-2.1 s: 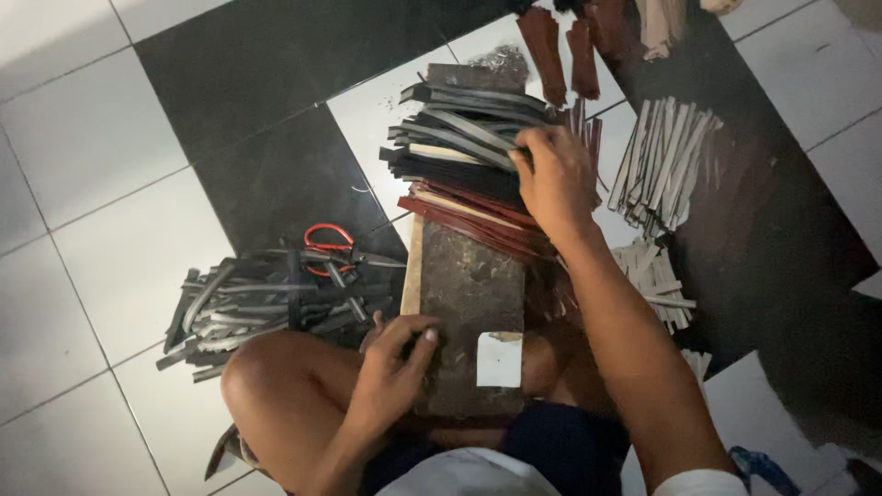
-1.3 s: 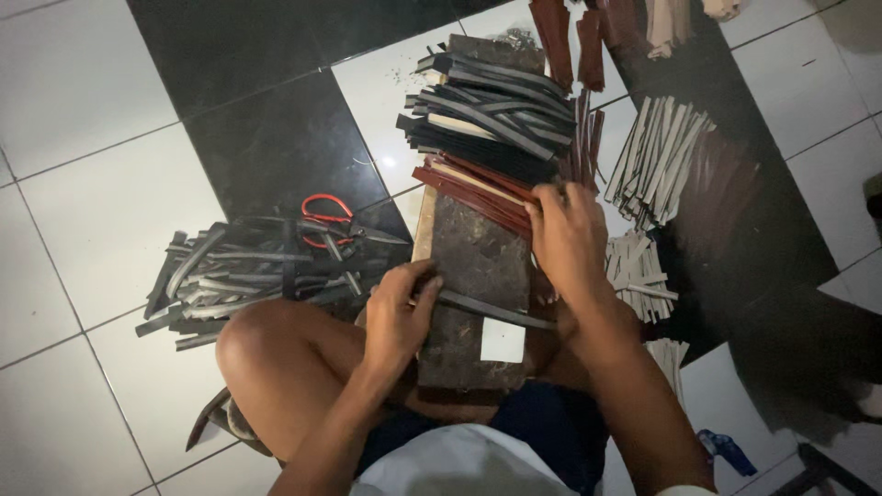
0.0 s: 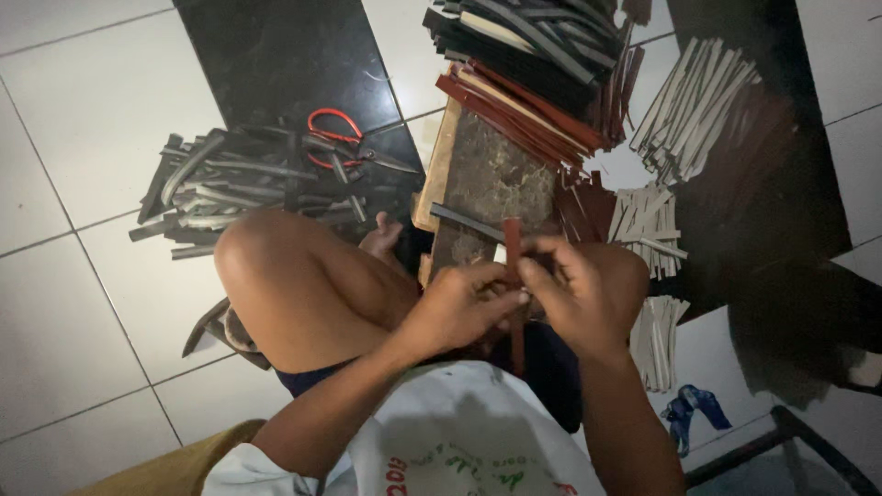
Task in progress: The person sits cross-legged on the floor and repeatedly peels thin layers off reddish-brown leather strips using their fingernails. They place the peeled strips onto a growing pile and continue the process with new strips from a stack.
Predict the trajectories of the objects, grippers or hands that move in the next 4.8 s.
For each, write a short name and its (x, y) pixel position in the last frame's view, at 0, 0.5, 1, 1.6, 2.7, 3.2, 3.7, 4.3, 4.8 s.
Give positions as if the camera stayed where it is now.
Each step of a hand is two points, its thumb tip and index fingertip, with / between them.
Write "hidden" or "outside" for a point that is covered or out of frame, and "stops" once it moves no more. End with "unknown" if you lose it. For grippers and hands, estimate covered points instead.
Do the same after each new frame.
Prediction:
gray foam strip: (482, 229) (455, 217) hidden hidden hidden hidden hidden hidden hidden
reddish-brown leather strip: (515, 287) (489, 227) (465, 223) (458, 224) (481, 231) (470, 214) (493, 228) (497, 230) (498, 233)
left hand: (522, 297)/(521, 283) (437, 209)/(431, 198) (434, 212)/(434, 198) (440, 212)/(431, 201) (441, 237)/(463, 213) (451, 243)/(468, 207) (452, 234)/(472, 206) (467, 250)/(490, 222) (479, 258)/(503, 229)
right hand: (528, 267)/(520, 256) (503, 231)/(506, 226) (478, 225)/(486, 226) (469, 224)/(478, 220) (496, 236)/(513, 233) (480, 217)/(500, 212) (512, 240)/(526, 241) (512, 245)/(530, 243) (538, 261)/(547, 257)

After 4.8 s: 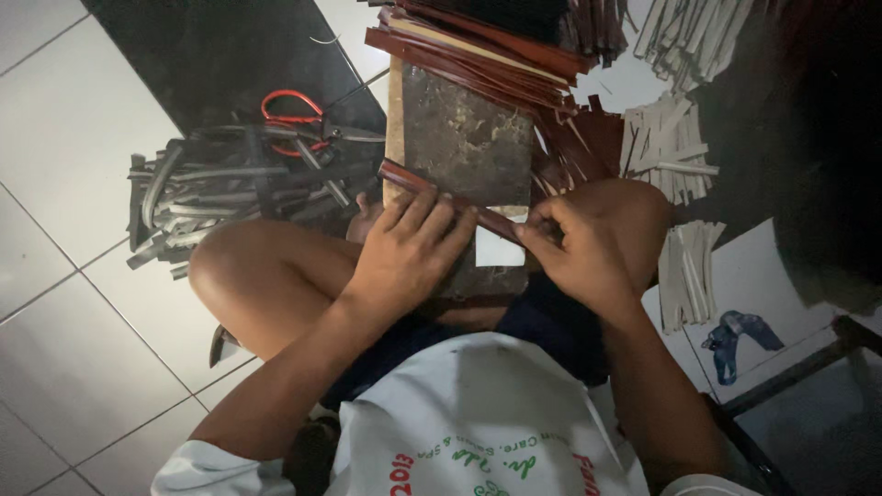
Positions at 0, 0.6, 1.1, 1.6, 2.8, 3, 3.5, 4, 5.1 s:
reddish-brown leather strip: (469, 209) (457, 205) (456, 207) (460, 210) (501, 282) (506, 288) (515, 295) (554, 263) hidden
left hand: (449, 244)/(469, 207) (474, 255)/(489, 218) (488, 265)/(505, 229) (491, 270)/(507, 235) (544, 305)/(546, 301) (550, 311)/(551, 307) (490, 262)/(481, 283) (495, 248)/(501, 203) (408, 213)/(413, 202)
right hand: (522, 232)/(532, 224) (522, 235)/(530, 224) (542, 232)/(541, 227) (517, 231)/(517, 233) (603, 332)/(573, 329) (610, 337)/(575, 332) (577, 347)/(573, 352) (616, 296)/(612, 288) outside

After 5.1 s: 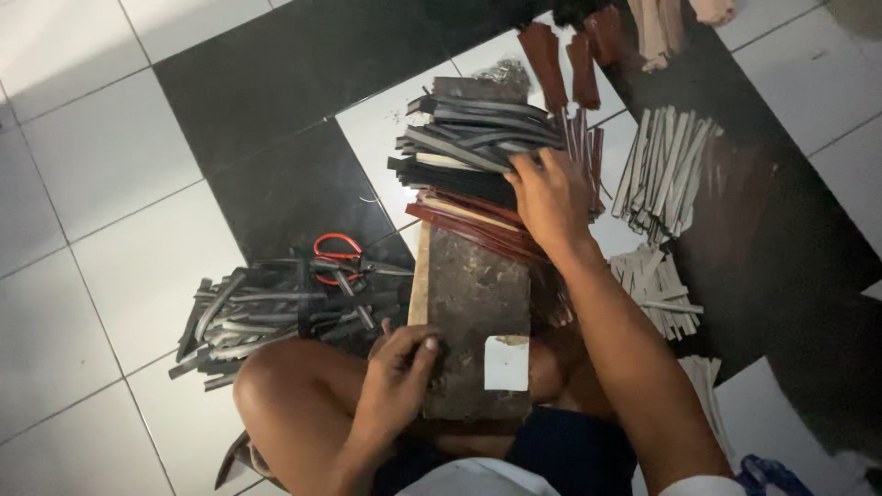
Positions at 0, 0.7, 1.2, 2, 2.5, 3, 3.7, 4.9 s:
gray foam strip: (462, 152) (453, 310) (477, 333) (477, 332) hidden hidden hidden hidden
reddish-brown leather strip: hidden hidden (473, 222) (475, 305) (461, 319) (460, 317) stops
left hand: (431, 341)/(435, 332) (413, 312)/(399, 283) (428, 315)/(416, 288) (424, 314)/(418, 301) (422, 311)/(421, 300) (426, 305)/(421, 300) (427, 302)/(420, 292) (422, 344)/(437, 307)
right hand: (504, 169)/(510, 150) (515, 327)/(519, 316) (511, 224)/(518, 216) (514, 320)/(514, 294) (483, 329)/(481, 325) (482, 325)/(481, 324) (489, 325)/(500, 324) (474, 317)/(483, 309)

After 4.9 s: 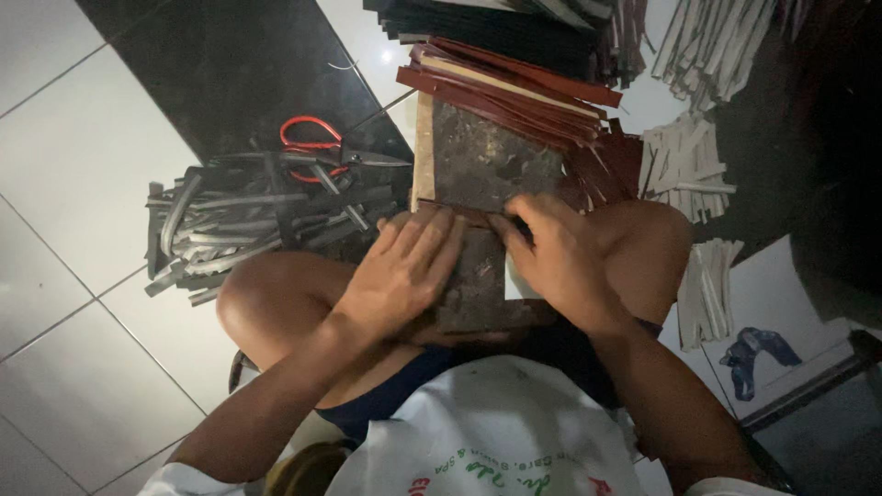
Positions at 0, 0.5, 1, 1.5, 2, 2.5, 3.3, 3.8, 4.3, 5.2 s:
reddish-brown leather strip: (487, 219) (500, 222) (500, 221) (502, 223) (495, 223) (493, 224) (486, 222) (494, 230) (515, 267) (595, 293)
left hand: (438, 261)/(454, 215) (445, 255)/(466, 209) (461, 260)/(481, 214) (485, 267)/(501, 221) (486, 269)/(506, 226) (515, 275)/(536, 227) (531, 274)/(557, 229) (529, 280)/(558, 242) (580, 319)/(575, 317) (578, 294)/(565, 239)
right hand: (498, 224)/(510, 213) (527, 226)/(540, 221) (524, 227)/(543, 222) (553, 235)/(562, 228) (549, 233)/(554, 225) (563, 235)/(568, 227) (563, 232)/(557, 238) (570, 231)/(561, 232) (588, 330)/(573, 316) (603, 337)/(596, 325)

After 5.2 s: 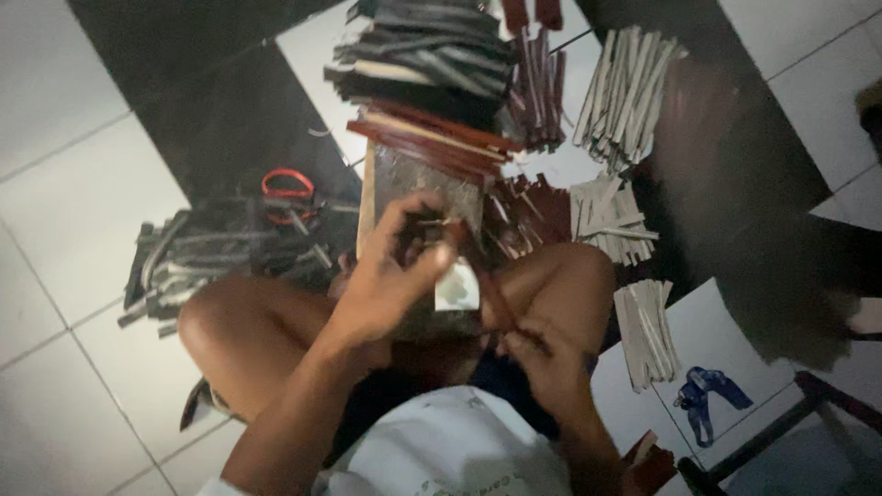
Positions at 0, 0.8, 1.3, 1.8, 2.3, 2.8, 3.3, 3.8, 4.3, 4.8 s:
gray foam strip: hidden (438, 47) (414, 166) (423, 242) (420, 247) hidden hidden hidden hidden hidden
reddish-brown leather strip with tan backing: (430, 138) (430, 138) (430, 138) (405, 117) (417, 107) (422, 241) (424, 246) (434, 252) stops
left hand: (444, 256)/(435, 215) (398, 243)/(402, 233) (370, 226)/(362, 202) (386, 253)/(384, 224) (386, 262)/(381, 230) (376, 263)/(369, 229) (374, 260)/(369, 219) (369, 254)/(372, 219) (372, 260)/(382, 222) (382, 264)/(399, 231)
right hand: (509, 333)/(505, 325) (440, 56)/(450, 31) (456, 177)/(457, 163) (407, 137)/(408, 118) (406, 102)/(399, 96) (410, 237)/(414, 227) (415, 237)/(416, 228) (434, 248)/(443, 239) stops

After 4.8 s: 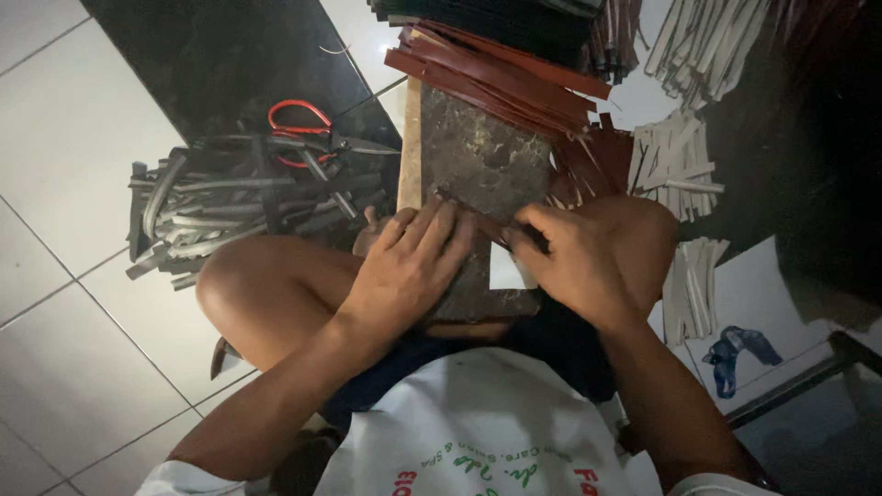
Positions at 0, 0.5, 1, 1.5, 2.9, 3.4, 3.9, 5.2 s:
reddish-brown leather strip with tan backing: (496, 230) (468, 211) (485, 219) (484, 217) (482, 220) (461, 230) (461, 231) (471, 241)
left hand: (446, 254)/(468, 213) (429, 247)/(445, 201) (438, 250)/(456, 206) (447, 249)/(461, 210) (495, 269)/(514, 226) (477, 280)/(496, 240) (487, 287)/(506, 243) (491, 296)/(516, 267)
right hand: (510, 237)/(518, 223) (483, 216)/(496, 205) (516, 232)/(527, 224) (516, 229)/(528, 221) (538, 238)/(550, 224) (533, 261)/(537, 253) (528, 262)/(540, 255) (540, 275)/(550, 249)

